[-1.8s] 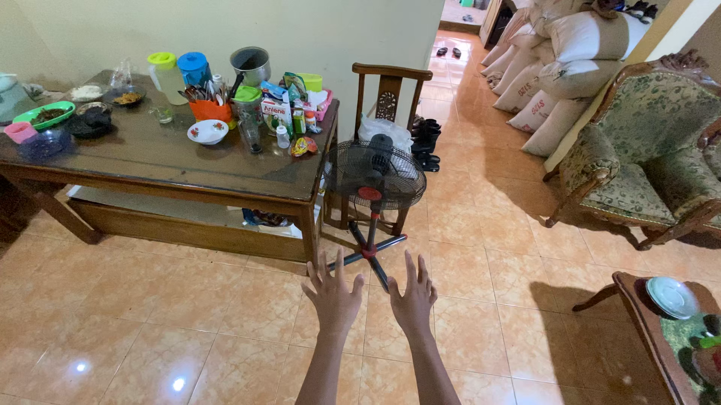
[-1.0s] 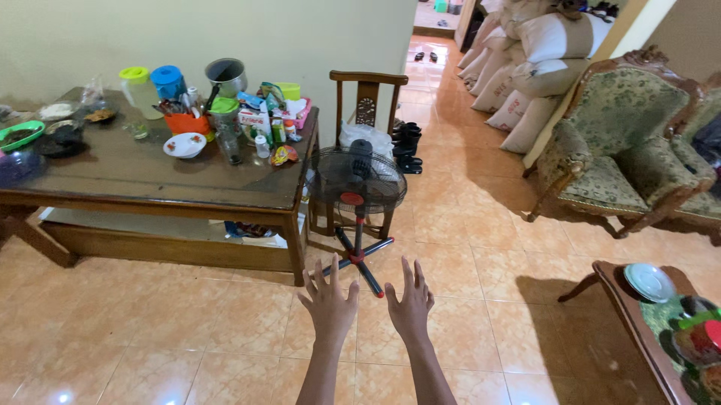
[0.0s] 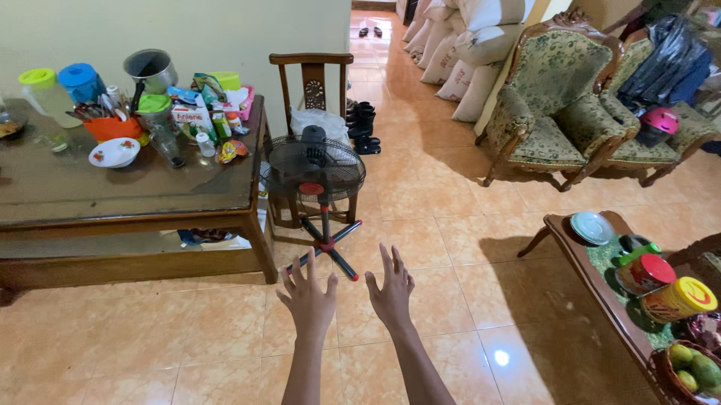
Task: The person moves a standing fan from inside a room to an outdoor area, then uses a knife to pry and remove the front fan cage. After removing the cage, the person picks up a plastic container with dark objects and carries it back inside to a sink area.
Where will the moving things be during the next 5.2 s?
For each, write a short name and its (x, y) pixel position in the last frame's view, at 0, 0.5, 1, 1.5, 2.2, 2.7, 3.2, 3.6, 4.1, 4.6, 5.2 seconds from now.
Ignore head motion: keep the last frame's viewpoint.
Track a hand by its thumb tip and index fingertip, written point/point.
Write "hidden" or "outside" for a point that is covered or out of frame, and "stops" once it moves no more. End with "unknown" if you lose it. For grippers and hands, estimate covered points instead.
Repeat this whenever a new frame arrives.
black standing fan with red accents: (319, 189) (319, 189) (319, 189) (319, 189) (319, 189) (319, 189) (319, 189) (319, 189) (305, 180) (318, 152) (318, 159)
left hand: (335, 276)/(311, 250) (307, 276)/(280, 253) (313, 274)/(287, 251) (359, 273)/(336, 253) (374, 181)/(357, 167) (362, 140)/(346, 130) (354, 146)/(338, 126) (356, 149)/(338, 124) (358, 149)/(340, 125) (351, 131)/(336, 128) (344, 135)/(340, 137)
right hand: (367, 275)/(382, 246) (341, 271)/(355, 241) (351, 269)/(364, 240) (398, 273)/(409, 247) (404, 198)/(408, 178) (384, 144)/(386, 127) (366, 128)/(358, 118) (348, 145)/(337, 138) (325, 158)/(321, 153) (337, 103)/(337, 109) (376, 128)/(372, 129)

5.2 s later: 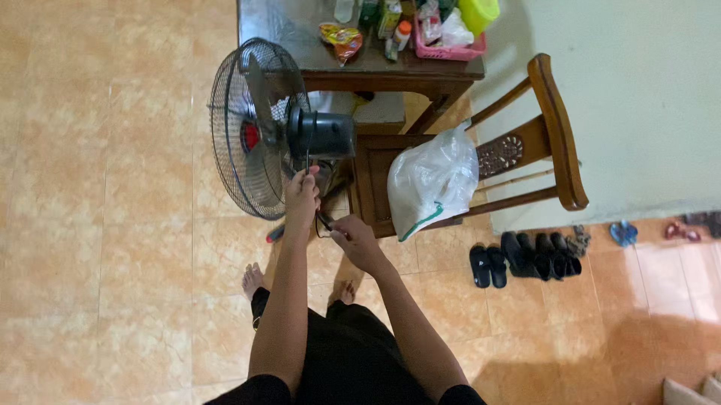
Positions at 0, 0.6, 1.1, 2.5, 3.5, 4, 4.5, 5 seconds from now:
black standing fan with red accents: (299, 146) (297, 153) (294, 156) (313, 134) (252, 122) (167, 128) outside (19, 104)
left hand: (310, 175)/(319, 172) (309, 244)/(312, 231) (308, 230)/(303, 222) (311, 211)/(300, 202) (287, 204)/(269, 197) (258, 218)/(248, 215) (195, 241)/(187, 240) (192, 298)/(186, 291)
right hand: (334, 236)/(332, 228) (344, 205)/(336, 182) (340, 243)/(336, 226) (309, 188)/(316, 174) (289, 221)/(281, 218) (250, 217)/(249, 211) (191, 244)/(192, 217) (182, 283)/(196, 265)

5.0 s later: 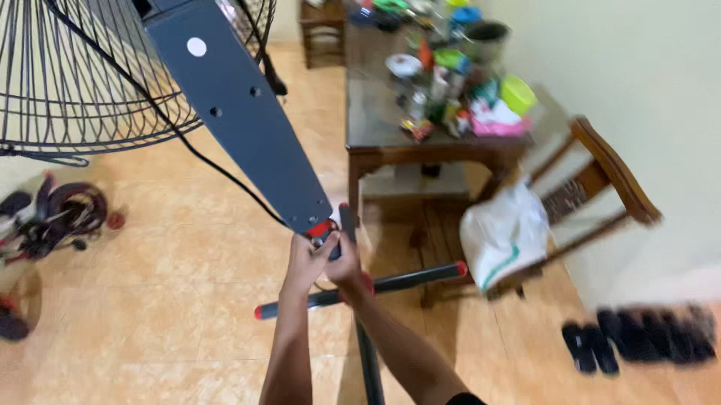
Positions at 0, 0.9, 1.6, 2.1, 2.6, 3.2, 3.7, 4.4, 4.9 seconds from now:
black standing fan with red accents: (250, 129) (531, 174) (507, 177) (546, 214) (673, 316) outside outside outside outside
left hand: (334, 236)/(331, 232) (483, 317)/(482, 291) (450, 344)/(439, 277) (423, 376)/(412, 303) outside/(546, 346) outside/(630, 355) outside/(685, 370) outside/(687, 392) outside
right hand: (316, 247)/(328, 233) (449, 302)/(454, 290) (414, 305)/(424, 298) (409, 327)/(419, 322) (457, 384)/(487, 379) outside outside outside outside

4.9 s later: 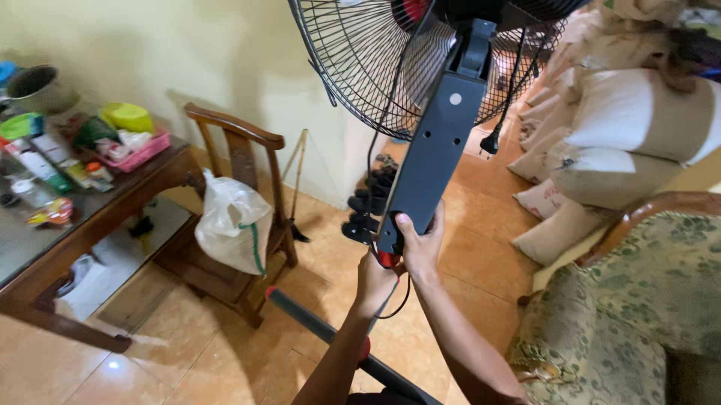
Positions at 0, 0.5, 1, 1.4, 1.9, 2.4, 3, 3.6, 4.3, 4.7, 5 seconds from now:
black standing fan with red accents: (439, 141) (481, 126) (499, 64) (506, 32) outside outside outside outside outside stops
left hand: (410, 260)/(392, 242) (441, 220)/(426, 206) (461, 143)/(451, 137) (477, 104)/(472, 97) (508, 40)/(499, 20) (518, 13)/outside outside outside outside outside outside
right hand: (399, 213)/(417, 197) (436, 177)/(458, 167) (452, 102)/(476, 98) (474, 59)/(498, 52) (506, 20)/(522, 15) outside outside outside outside stops

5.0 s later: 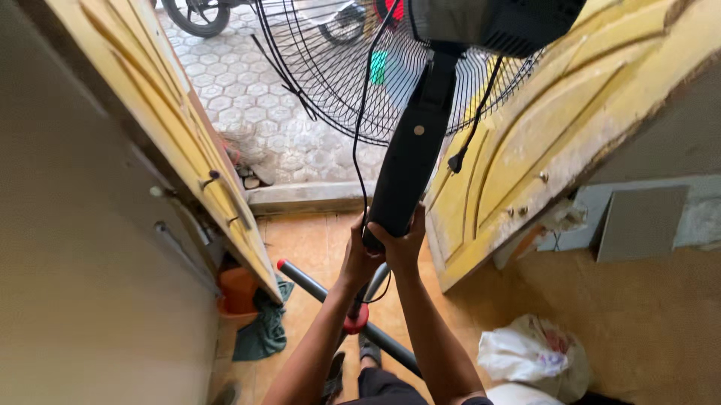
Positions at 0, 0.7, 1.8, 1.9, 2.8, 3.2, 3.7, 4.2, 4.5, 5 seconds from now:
black standing fan with red accents: (412, 149) (384, 93) outside outside outside outside outside outside outside outside
left hand: (393, 246)/(364, 211) (389, 175)/(359, 146) (298, 7)/outside outside outside outside outside outside outside outside
right hand: (370, 222)/(403, 197) (365, 150)/(390, 124) outside outside outside outside outside outside outside outside

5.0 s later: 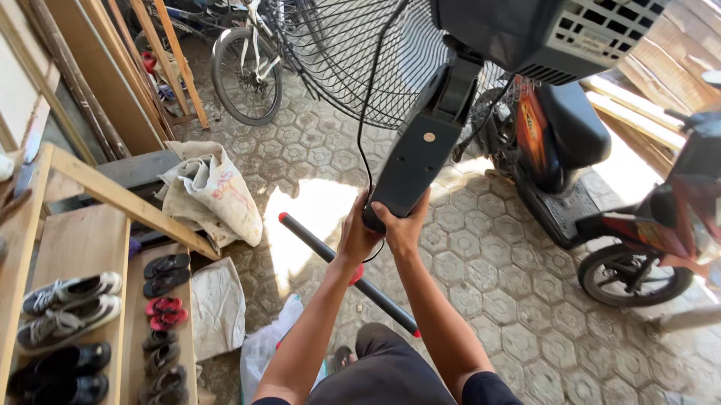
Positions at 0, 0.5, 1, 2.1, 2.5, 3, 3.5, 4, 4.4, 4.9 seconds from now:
black standing fan with red accents: (426, 144) (377, 47) (353, 20) (358, 77) (348, 73) (333, 51) (332, 51) (332, 51) (332, 51) (330, 42)
left hand: (389, 228)/(367, 187) (346, 101)/(331, 68) (320, 64)/(313, 40) (325, 102)/(324, 93) (318, 91)/(316, 80) (305, 73)/(305, 71) (302, 23)/(301, 21) outside/(307, 1) (307, 5)/(308, 9) (312, 15)/(318, 9)
right hand: (374, 203)/(410, 179) (330, 69)/(355, 55) (307, 34)/(327, 30) (320, 96)/(332, 90) (319, 96)/(332, 90) (312, 101)/(322, 87) (328, 28)/(332, 16) (331, 43)/(334, 40) (322, 21)/(326, 22) (319, 19)/(323, 18)

